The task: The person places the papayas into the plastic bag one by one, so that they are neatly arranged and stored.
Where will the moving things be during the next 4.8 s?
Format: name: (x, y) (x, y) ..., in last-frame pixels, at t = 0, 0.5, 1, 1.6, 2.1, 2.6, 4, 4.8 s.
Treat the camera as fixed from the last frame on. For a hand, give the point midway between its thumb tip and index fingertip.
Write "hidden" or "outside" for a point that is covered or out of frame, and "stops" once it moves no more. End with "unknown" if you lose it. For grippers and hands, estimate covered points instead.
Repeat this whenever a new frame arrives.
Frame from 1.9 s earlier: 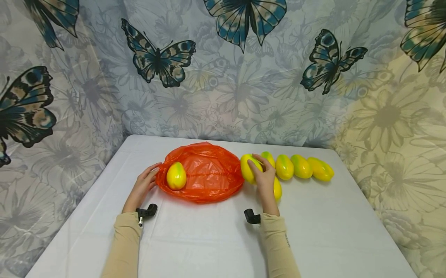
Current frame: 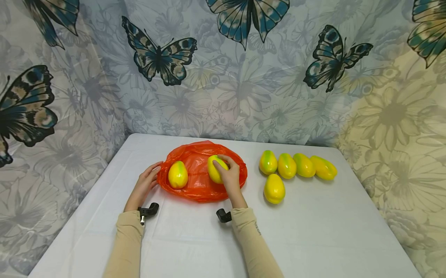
yellow-green papaya: (217, 169) (209, 171) (203, 173) (199, 176) (195, 177) stops
right hand: (221, 159) (213, 160) (206, 163) (202, 165) (201, 164) (203, 167) (208, 164) (225, 158)

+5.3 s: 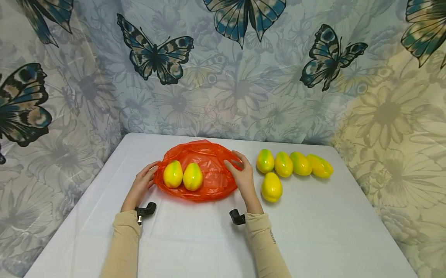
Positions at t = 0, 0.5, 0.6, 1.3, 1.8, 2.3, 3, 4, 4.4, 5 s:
yellow-green papaya: (271, 187) (271, 187) (271, 187) (271, 187) (271, 187) (270, 187) (270, 186) (252, 172) (241, 169) (228, 169)
right hand: (234, 156) (248, 156) (251, 155) (272, 158) (280, 165) (279, 173) (276, 175) (257, 161) (245, 158) (231, 158)

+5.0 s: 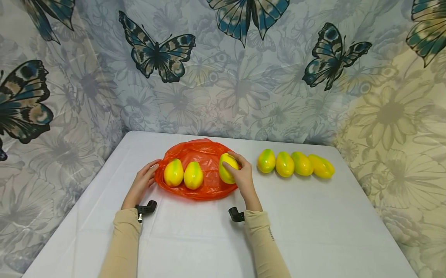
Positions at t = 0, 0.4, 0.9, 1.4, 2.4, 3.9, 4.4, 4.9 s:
yellow-green papaya: (229, 168) (221, 170) (214, 172) (212, 174) stops
right hand: (232, 157) (224, 159) (217, 162) (216, 163) (218, 161) (268, 143) (270, 148) (269, 153)

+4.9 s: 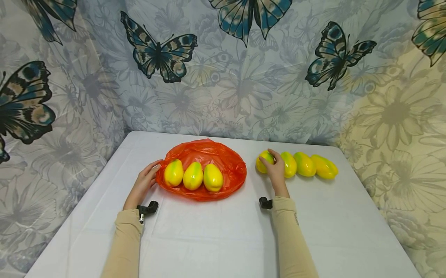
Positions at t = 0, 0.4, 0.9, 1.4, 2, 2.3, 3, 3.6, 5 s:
yellow-green papaya: (265, 162) (264, 163) (263, 163) (260, 161) (251, 161) (245, 162) (236, 167) (232, 173) (232, 176)
right hand: (271, 153) (270, 156) (269, 157) (266, 156) (258, 156) (252, 157) (241, 162) (236, 169) (241, 168)

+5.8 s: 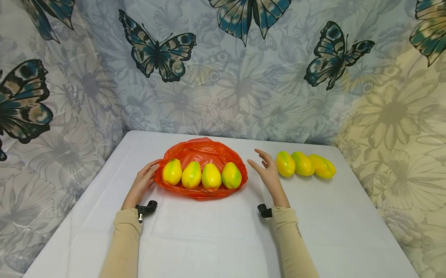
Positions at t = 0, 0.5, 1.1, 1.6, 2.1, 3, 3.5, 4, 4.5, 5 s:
yellow-green papaya: (285, 164) (285, 164) (285, 164) (285, 164) (285, 163) (275, 162) (268, 160) (260, 156) (249, 153) (238, 151)
right hand: (258, 155) (271, 150) (285, 149) (291, 151) (291, 153) (285, 161) (277, 159) (268, 156) (258, 153) (247, 150)

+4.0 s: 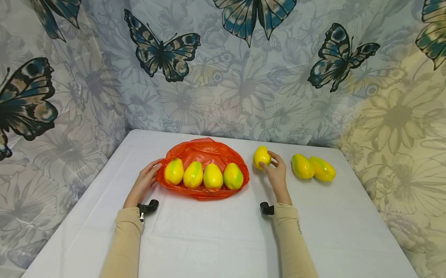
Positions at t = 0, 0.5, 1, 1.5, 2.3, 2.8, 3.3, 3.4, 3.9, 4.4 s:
yellow-green papaya: (262, 158) (251, 154) (241, 151) (231, 151) (216, 150) (207, 151) (200, 151) (199, 151) (195, 151) (191, 151)
right hand: (271, 157) (260, 154) (249, 151) (238, 150) (223, 149) (214, 149) (207, 148) (205, 149) (202, 148) (197, 149)

